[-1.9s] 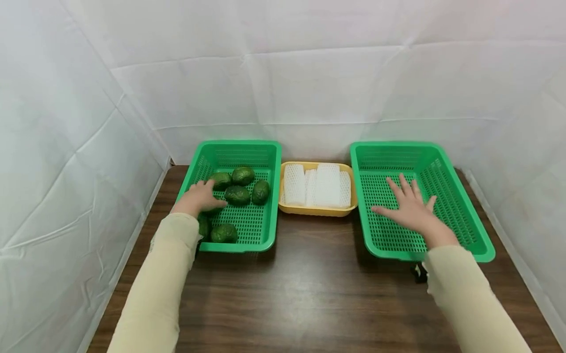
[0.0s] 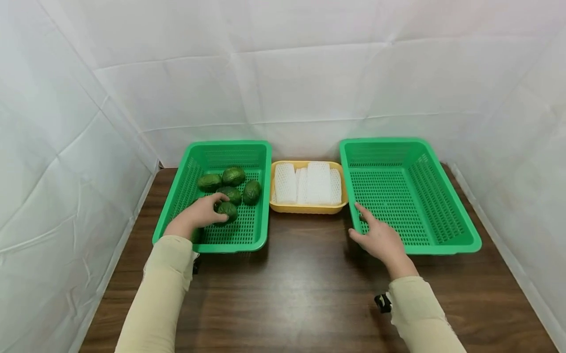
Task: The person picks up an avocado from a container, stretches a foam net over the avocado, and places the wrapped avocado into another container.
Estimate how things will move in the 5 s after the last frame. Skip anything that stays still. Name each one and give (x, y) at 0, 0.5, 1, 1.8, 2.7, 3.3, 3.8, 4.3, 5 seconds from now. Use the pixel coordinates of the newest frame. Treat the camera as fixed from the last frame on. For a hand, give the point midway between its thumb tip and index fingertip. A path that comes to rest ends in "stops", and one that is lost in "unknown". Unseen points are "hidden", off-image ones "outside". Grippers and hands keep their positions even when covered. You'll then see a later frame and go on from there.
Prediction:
green avocado: (226, 211) (235, 205) (243, 206) (275, 203) (307, 213) (310, 222) (312, 231) stops
left hand: (234, 208) (243, 201) (251, 200) (281, 199) (313, 211) (315, 218) (316, 225) stops

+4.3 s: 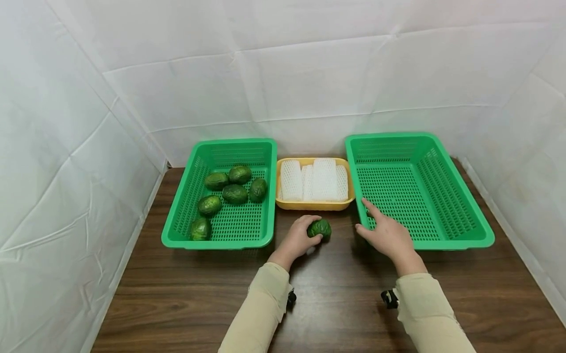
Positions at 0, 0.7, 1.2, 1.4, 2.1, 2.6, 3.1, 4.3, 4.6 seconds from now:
white foam net sleeve: (325, 179) (325, 179) (325, 179) (325, 179) (325, 179) (325, 179) (325, 179) (308, 173) (297, 184)
left hand: (323, 225) (323, 224) (302, 211) (279, 209) (275, 209) (274, 209) (273, 209) (272, 208) (274, 202)
right hand: (358, 210) (358, 211) (358, 210) (358, 210) (349, 199) (324, 190) (324, 188) (320, 175) (319, 181)

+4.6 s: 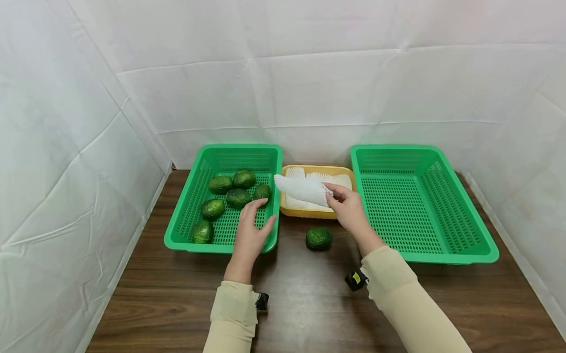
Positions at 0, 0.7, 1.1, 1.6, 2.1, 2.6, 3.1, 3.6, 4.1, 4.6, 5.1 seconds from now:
green avocado: (318, 238) (318, 238) (318, 238) (318, 238) (319, 237) (319, 238) (316, 217) (317, 200) (318, 207) stops
white foam net sleeve: (302, 190) (299, 216) (299, 218) (299, 218) (278, 208) (282, 215) (281, 217) (287, 216) (291, 219) (299, 217) (303, 216)
left hand: (278, 207) (291, 220) (292, 221) (285, 215) (272, 204) (280, 213) (282, 220) (288, 217) (291, 219) (299, 217) (306, 215)
right hand: (324, 188) (315, 207) (314, 210) (313, 210) (321, 229) (323, 234) (318, 216) (324, 199) stops

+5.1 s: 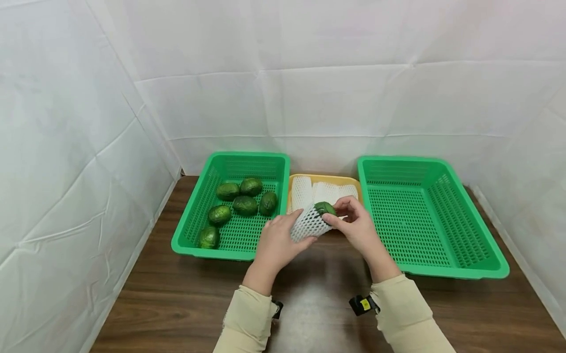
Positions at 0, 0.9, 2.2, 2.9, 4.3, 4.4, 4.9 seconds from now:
green avocado: (321, 213) (312, 215) (310, 236) (306, 236) (337, 204) (351, 196) (390, 175)
white foam net sleeve: (310, 223) (307, 239) (307, 241) (304, 238) (337, 205) (351, 196) (389, 175)
left hand: (312, 223) (319, 219) (317, 215) (307, 208) (298, 212) (288, 215) (286, 229)
right hand: (331, 210) (325, 207) (320, 220) (320, 210) (344, 201) (357, 192) (395, 171)

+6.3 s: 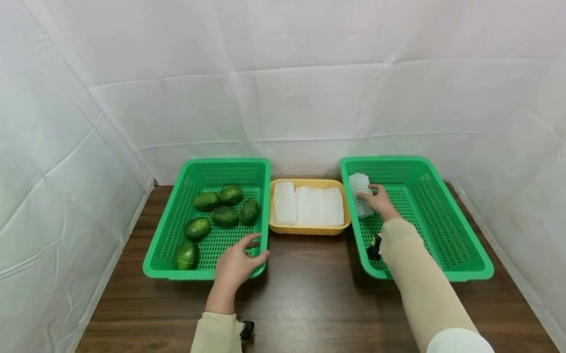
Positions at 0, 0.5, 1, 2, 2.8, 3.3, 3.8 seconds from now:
left hand: (269, 241) (269, 239) (267, 233) (202, 234) unknown
right hand: (365, 188) (367, 178) (353, 203) (353, 218) stops

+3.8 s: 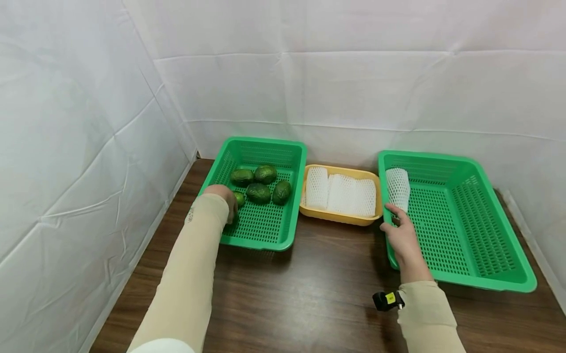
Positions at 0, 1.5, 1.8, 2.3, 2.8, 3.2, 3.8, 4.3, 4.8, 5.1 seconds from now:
green avocado: hidden (266, 199) (269, 196) (276, 197) (297, 200) (313, 202) (333, 206) (340, 212) (342, 223) (343, 229)

